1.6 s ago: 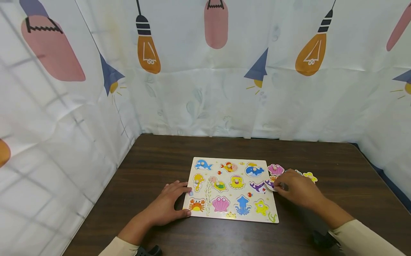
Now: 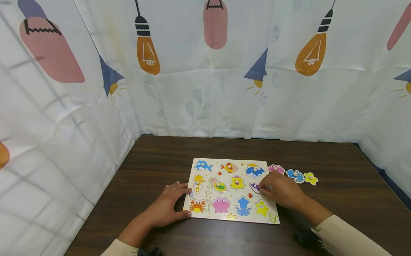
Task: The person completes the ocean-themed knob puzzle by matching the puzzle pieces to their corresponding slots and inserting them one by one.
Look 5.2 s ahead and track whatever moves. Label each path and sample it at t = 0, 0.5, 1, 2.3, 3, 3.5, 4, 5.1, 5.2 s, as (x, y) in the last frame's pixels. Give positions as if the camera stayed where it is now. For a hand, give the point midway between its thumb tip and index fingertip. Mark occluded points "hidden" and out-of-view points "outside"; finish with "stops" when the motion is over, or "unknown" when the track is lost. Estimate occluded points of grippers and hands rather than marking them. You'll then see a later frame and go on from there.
orange crab puzzle piece: hidden hidden hidden (275, 181) (271, 182) (261, 185) (251, 188) (233, 193) (232, 194)
right hand: (255, 193) (254, 194) (263, 194) (275, 188) (269, 187) (259, 189) (249, 193) (230, 198) (229, 198)

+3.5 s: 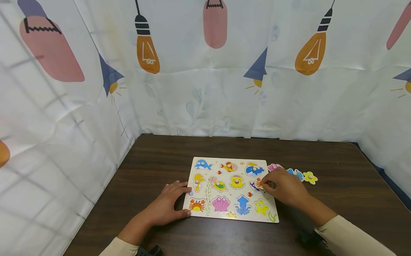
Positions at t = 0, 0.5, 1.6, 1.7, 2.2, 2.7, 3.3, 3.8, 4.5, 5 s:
orange crab puzzle piece: (260, 183) (251, 187) (233, 192) (231, 192) (223, 194) (216, 197) (209, 200) (203, 203) (195, 204) (192, 204)
right hand: (259, 188) (249, 192) (230, 197) (228, 197) (220, 199) (213, 202) (205, 205) (200, 206) (192, 208) (188, 208)

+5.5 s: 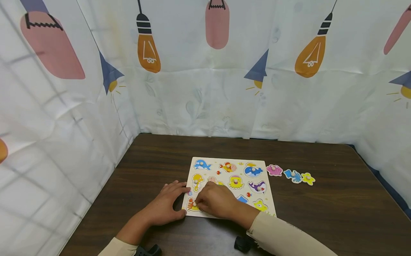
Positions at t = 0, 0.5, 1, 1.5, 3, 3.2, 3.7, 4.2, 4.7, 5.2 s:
pink shell puzzle piece: (274, 171) (274, 171) (274, 171) (274, 171) (275, 171) (274, 170) (272, 170) (274, 171) (269, 174) (261, 180)
right hand: (190, 208) (208, 202) (225, 194) (239, 188) (264, 174) (266, 174) (267, 172) (270, 173) (265, 177) (256, 184)

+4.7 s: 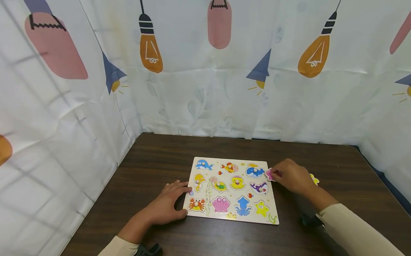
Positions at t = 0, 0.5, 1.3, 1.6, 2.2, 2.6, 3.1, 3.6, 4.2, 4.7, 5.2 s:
pink shell puzzle piece: (271, 175) (263, 181) (250, 188) (244, 192) (234, 195) (230, 199) (224, 200) (219, 204) (218, 205) (218, 205) (221, 204)
right hand: (266, 178) (258, 185) (246, 193) (239, 195) (228, 199) (224, 202) (219, 204) (214, 206) (210, 208) (212, 208) (226, 202)

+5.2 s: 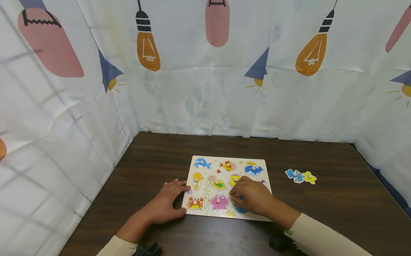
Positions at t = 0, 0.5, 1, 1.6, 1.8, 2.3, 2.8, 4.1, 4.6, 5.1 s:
blue squid puzzle piece: (295, 175) (295, 175) (295, 175) (295, 175) (295, 175) (295, 174) (294, 174) (286, 182) (279, 185) (272, 189)
right hand: (225, 201) (244, 192) (262, 186) (275, 181) (278, 181) (287, 178) (290, 178) (282, 185) (275, 189) (268, 193)

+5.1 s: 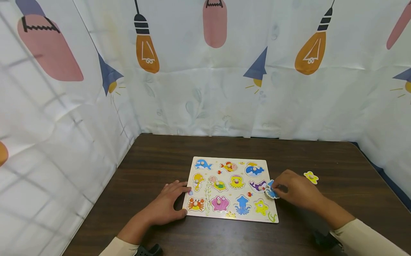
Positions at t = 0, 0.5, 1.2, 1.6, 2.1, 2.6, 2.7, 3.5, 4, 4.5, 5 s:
blue squid puzzle piece: (272, 190) (265, 194) (255, 199) (250, 202) (245, 204) stops
right hand: (269, 193) (262, 198) (252, 203) (247, 205) (242, 207) (236, 209) (236, 209) (243, 208) (258, 200) (280, 189) (297, 183)

